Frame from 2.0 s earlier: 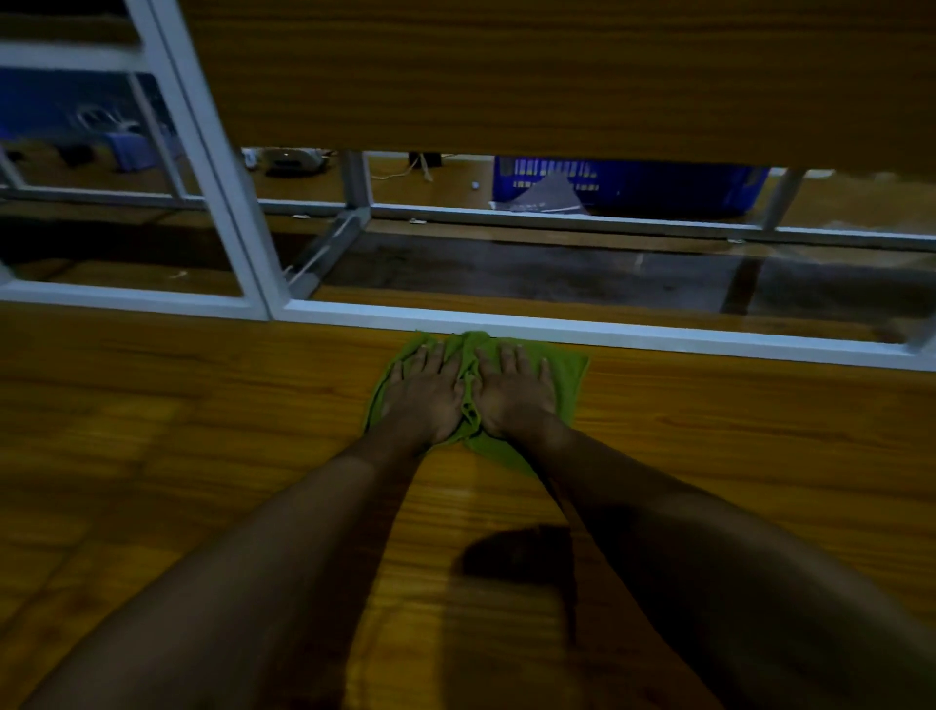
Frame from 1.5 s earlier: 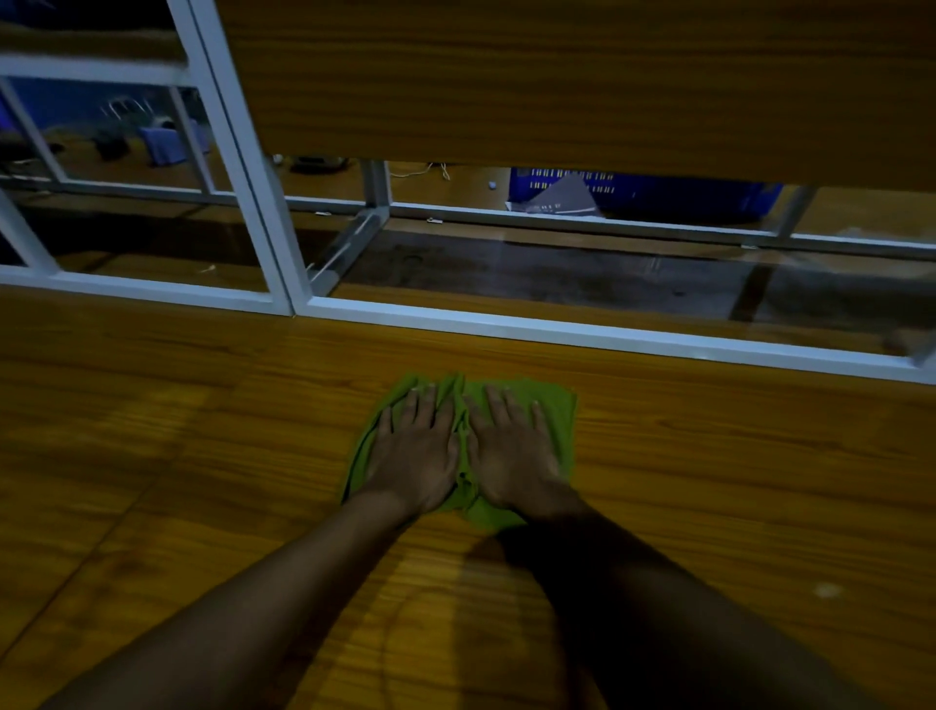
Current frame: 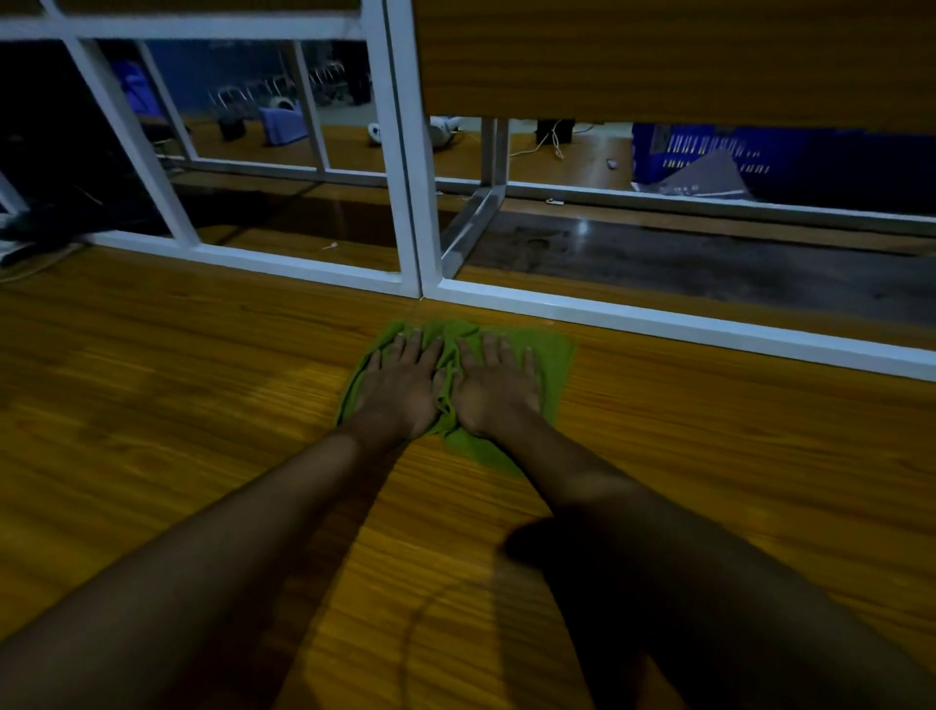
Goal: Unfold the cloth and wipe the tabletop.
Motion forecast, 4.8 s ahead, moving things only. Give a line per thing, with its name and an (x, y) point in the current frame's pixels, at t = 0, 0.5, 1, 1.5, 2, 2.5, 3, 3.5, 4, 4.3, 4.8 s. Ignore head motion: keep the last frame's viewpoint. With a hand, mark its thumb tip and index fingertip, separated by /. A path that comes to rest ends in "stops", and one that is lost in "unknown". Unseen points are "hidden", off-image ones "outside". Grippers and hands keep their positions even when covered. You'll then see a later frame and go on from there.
green cloth: (452, 385) (575, 433) (642, 413) (444, 421) (425, 542) (499, 559) (556, 550) outside (562, 620) (450, 589) outside
left hand: (448, 371)/(436, 334) (572, 419)/(558, 375) (628, 400)/(627, 353) (429, 410)/(432, 361) (418, 521)/(409, 459) (489, 530)/(482, 469) (554, 559)/(523, 474) outside (559, 600)/(546, 527) (439, 577)/(438, 504) outside/(324, 665)
right hand: (454, 367)/(463, 335) (584, 417)/(583, 376) (647, 395)/(670, 363) (443, 401)/(469, 366) (429, 525)/(450, 463) (505, 542)/(513, 478) (567, 536)/(592, 472) outside (567, 596)/(589, 524) (447, 570)/(481, 502) outside/(358, 688)

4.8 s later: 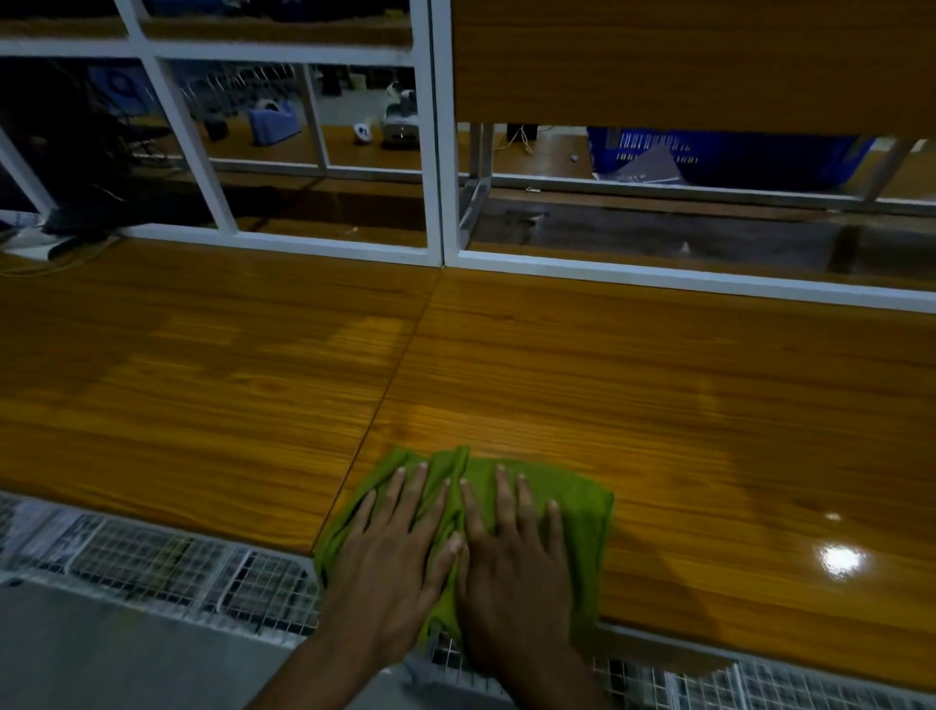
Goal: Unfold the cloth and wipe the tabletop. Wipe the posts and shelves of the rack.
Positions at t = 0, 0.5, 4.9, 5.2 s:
green cloth: (462, 537) (442, 441) (447, 221) (450, 244)
left hand: (457, 536)/(445, 485) (443, 427)/(435, 389) (437, 238)/(421, 223) (446, 260)/(443, 252)
right hand: (455, 544)/(467, 500) (444, 428)/(453, 389) (466, 205)/(470, 205) (466, 238)/(455, 245)

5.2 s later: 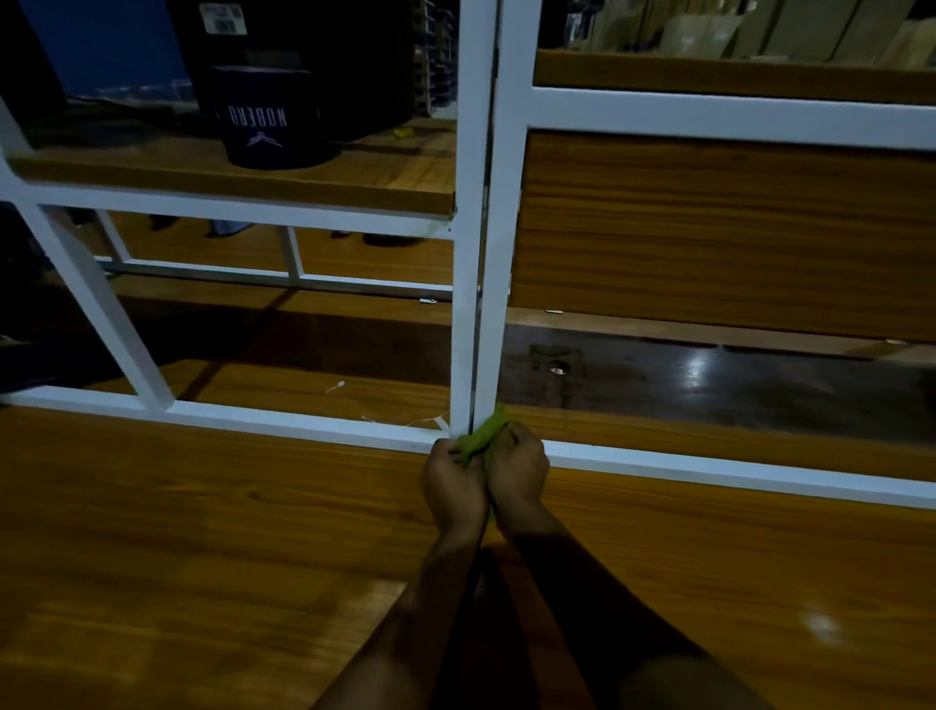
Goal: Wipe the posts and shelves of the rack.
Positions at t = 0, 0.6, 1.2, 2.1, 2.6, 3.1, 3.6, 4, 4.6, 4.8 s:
green cloth: (483, 436) (491, 367) (490, 330) (501, 284) (528, 100) (546, 192) (580, 195) (642, 205) (706, 193) (686, 82)
left hand: (477, 458)/(473, 447) (480, 392)/(483, 381) (466, 350)/(473, 343) (475, 314)/(478, 302) (485, 151)/(484, 150) (526, 252)/(529, 247) (531, 158)/(547, 84) (534, 182)/(546, 89) (534, 173)/(550, 88) (543, 158)/(549, 89)
right hand: (505, 428)/(490, 438) (506, 373)/(494, 372) (505, 328)/(509, 325) (515, 295)/(517, 268) (546, 116)/(544, 81) (542, 213)/(559, 158) (498, 236)/(551, 138) (599, 208)/(680, 152) (664, 198)/(743, 135) (632, 87)/(674, 6)

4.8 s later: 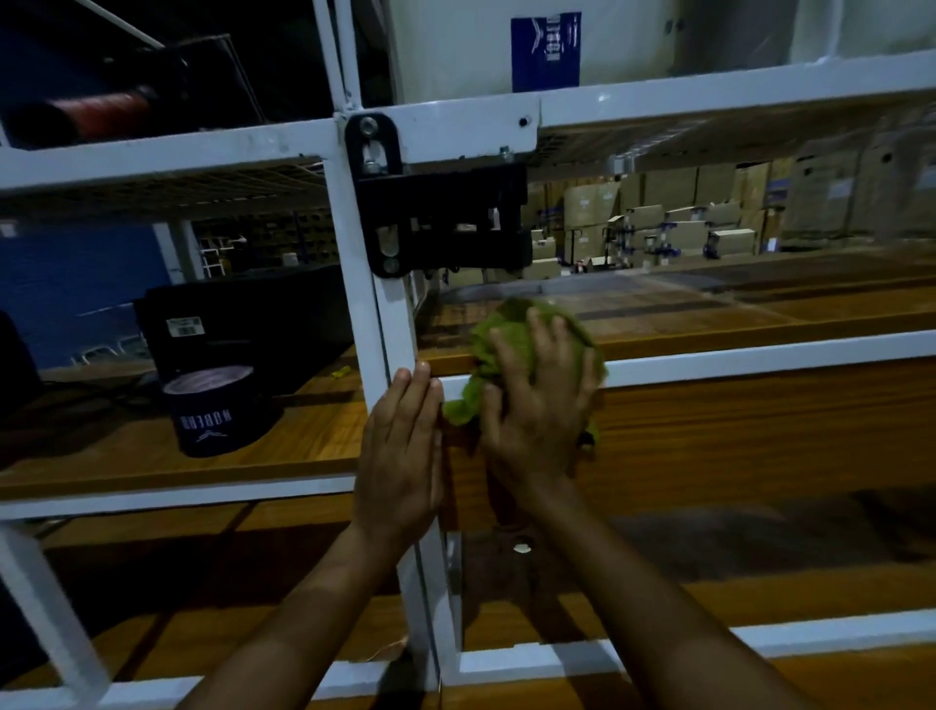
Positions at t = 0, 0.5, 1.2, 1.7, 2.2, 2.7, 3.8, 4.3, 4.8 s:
green cloth: (526, 363) (512, 370) (543, 371) (739, 349) (552, 369) (744, 352) (781, 354) (820, 348) outside
left hand: (437, 426)/(432, 377) (461, 409)/(456, 360) (479, 374)/(475, 347) (487, 374)/(478, 349) (484, 374)/(483, 353) (495, 378)/(483, 355) (699, 382)/(691, 350) (764, 378)/(764, 344) (834, 356)/(801, 335)
right hand: (491, 371)/(504, 320) (482, 368)/(486, 345) (516, 366)/(521, 348) (765, 311)/(755, 321) (529, 352)/(530, 346) (757, 332)/(751, 305) (757, 338)/(766, 308) (813, 330)/(799, 317) outside

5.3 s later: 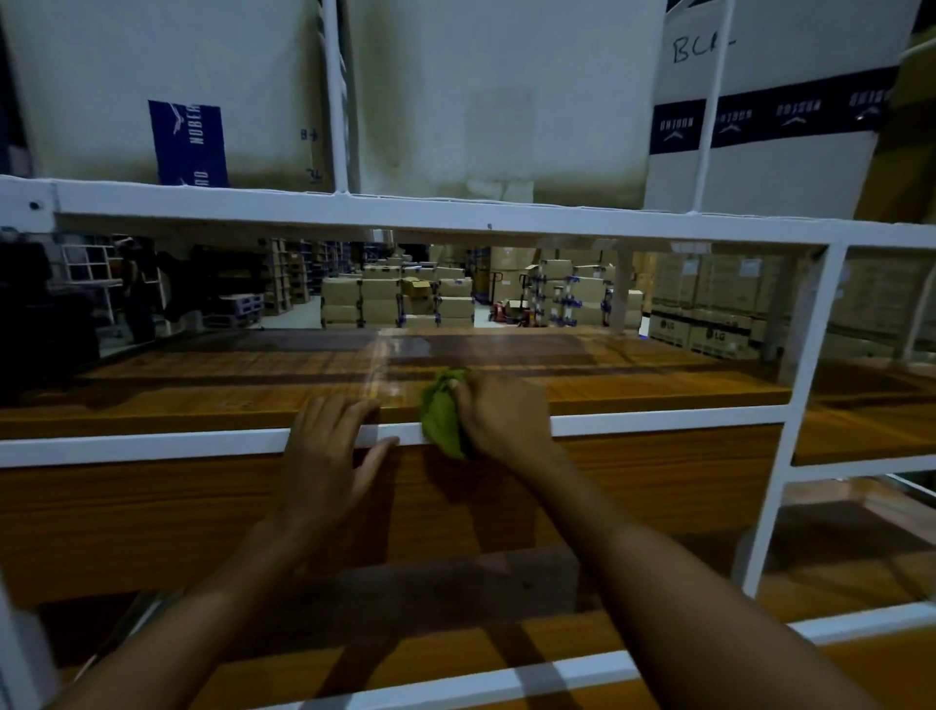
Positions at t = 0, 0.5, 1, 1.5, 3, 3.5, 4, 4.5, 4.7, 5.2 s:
green cloth: (453, 411) (553, 399) (461, 417) (583, 416) (558, 418) (543, 420) (644, 412) (587, 426) (637, 429) (749, 428)
left hand: (389, 440)/(372, 405) (408, 427)/(384, 399) (425, 435)/(418, 401) (486, 452)/(481, 393) (457, 394)/(458, 380) (535, 437)/(517, 394) (643, 407)/(631, 379) (576, 459)/(579, 401) (628, 460)/(637, 404) (736, 431)/(742, 386)
right hand: (453, 376)/(467, 398) (556, 377)/(568, 405) (448, 416)/(456, 385) (545, 430)/(582, 379) (641, 393)/(645, 353) (549, 417)/(545, 395) (656, 393)/(649, 391) (587, 439)/(606, 395) (636, 446)/(659, 404) (719, 420)/(770, 384)

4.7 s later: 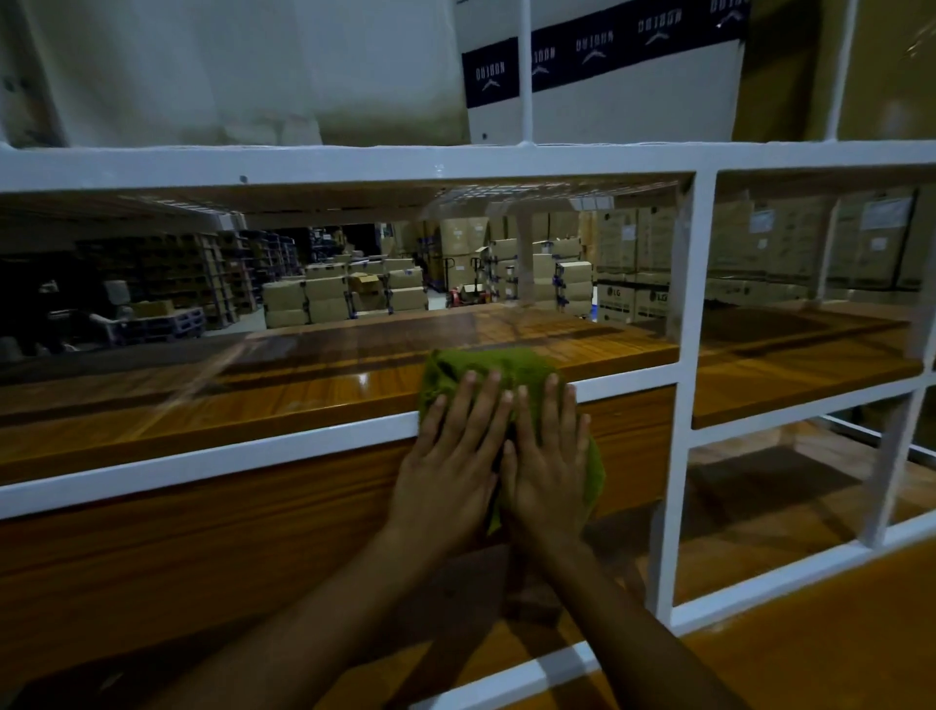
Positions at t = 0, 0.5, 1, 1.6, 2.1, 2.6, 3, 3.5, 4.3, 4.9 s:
green cloth: (506, 414) (636, 395) (562, 397) (598, 398) (670, 376) (683, 345) (690, 291) (695, 208) (694, 336) (703, 235)
left hand: (498, 452)/(500, 385) (620, 400)/(624, 348) (546, 415)/(528, 362) (565, 418)/(585, 357) (643, 382)/(641, 338) (673, 349)/(666, 327) (669, 294)/(683, 279) (679, 207)/(681, 180) (676, 359)/(679, 314) (694, 254)/(692, 206)
right hand: (510, 434)/(530, 381) (606, 390)/(654, 341) (566, 388)/(568, 336) (614, 436)/(639, 371) (715, 391)/(711, 377) (705, 361)/(689, 338) (706, 299)/(692, 289) (707, 210)/(691, 201) (698, 369)/(699, 365) (703, 281)/(699, 291)

